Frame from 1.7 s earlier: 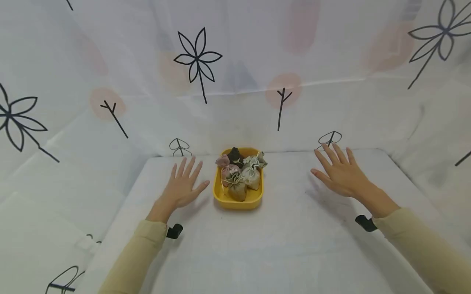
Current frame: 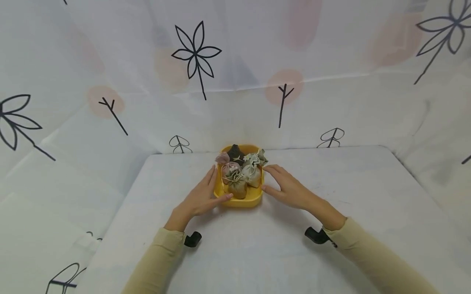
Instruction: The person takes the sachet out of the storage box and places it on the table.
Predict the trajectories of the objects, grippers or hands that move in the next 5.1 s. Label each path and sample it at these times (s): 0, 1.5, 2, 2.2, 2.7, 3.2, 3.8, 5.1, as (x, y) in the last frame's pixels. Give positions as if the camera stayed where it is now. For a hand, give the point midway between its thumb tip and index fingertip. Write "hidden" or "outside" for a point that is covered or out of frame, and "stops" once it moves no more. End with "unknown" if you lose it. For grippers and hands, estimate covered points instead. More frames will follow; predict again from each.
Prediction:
khaki drawstring sachet: (238, 186) (231, 183) (234, 179) (240, 178) (252, 173) (270, 167) (289, 163) (313, 166)
right hand: (269, 178) (240, 182) (243, 178) (247, 175) (259, 168) (280, 161) (299, 158) (325, 158)

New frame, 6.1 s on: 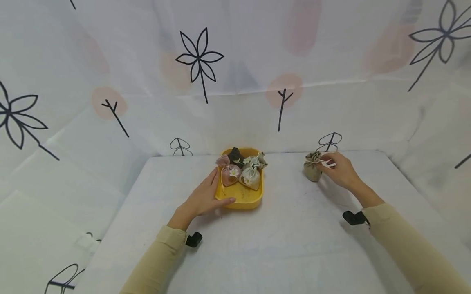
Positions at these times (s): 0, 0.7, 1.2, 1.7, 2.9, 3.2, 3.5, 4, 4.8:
white drawstring sachet: (250, 175) (250, 175) (250, 175) (250, 175) (248, 175) (248, 175) (248, 175) (249, 173) (264, 165)
right hand: (327, 162) (326, 166) (308, 169) (285, 171) (258, 169) (257, 171) (256, 171) (258, 168) (275, 158)

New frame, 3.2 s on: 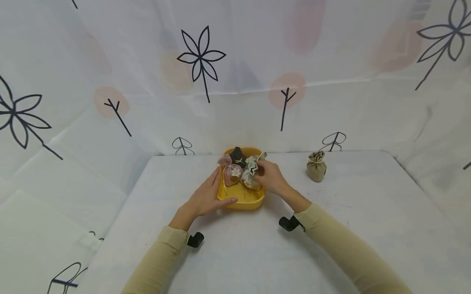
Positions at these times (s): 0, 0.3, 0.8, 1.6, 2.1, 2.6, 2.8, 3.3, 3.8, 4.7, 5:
white drawstring sachet: (250, 176) (250, 175) (251, 173) (267, 165) (285, 164) (288, 165) stops
right hand: (259, 171) (259, 172) (260, 169) (277, 159) (294, 158) (300, 159) (300, 160) (300, 162) (302, 162) (296, 161) (278, 164)

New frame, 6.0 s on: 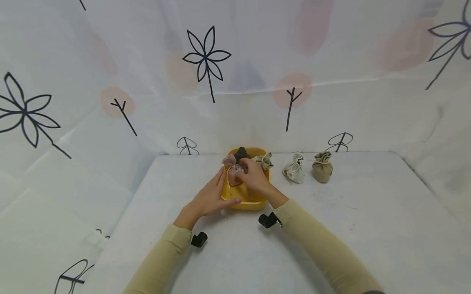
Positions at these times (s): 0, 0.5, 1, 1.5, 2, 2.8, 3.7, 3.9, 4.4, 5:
pink drawstring sachet: (234, 172) (235, 173) (235, 173) (242, 165) (262, 169) (299, 182) stops
right hand: (245, 167) (243, 169) (245, 170) (252, 161) (274, 165) (312, 177) (312, 181) (317, 178) (304, 171) (279, 164)

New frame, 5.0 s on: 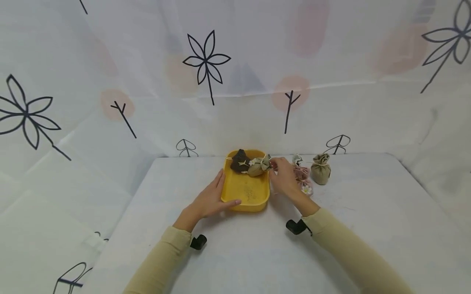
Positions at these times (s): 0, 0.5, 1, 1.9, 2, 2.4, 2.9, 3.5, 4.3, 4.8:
khaki drawstring sachet: (258, 167) (257, 166) (255, 165) (254, 159) (255, 160) (263, 163) (284, 165) (313, 166) (328, 178) (326, 185)
right hand: (278, 166) (275, 163) (264, 160) (263, 148) (264, 147) (273, 150) (294, 151) (326, 151) (342, 167) (338, 173)

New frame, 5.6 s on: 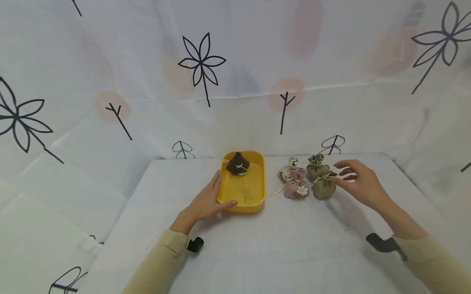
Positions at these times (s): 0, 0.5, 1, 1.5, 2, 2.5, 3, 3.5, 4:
right hand: (341, 173) (324, 169) (296, 162) (269, 151) (255, 148) (250, 158) (247, 162) stops

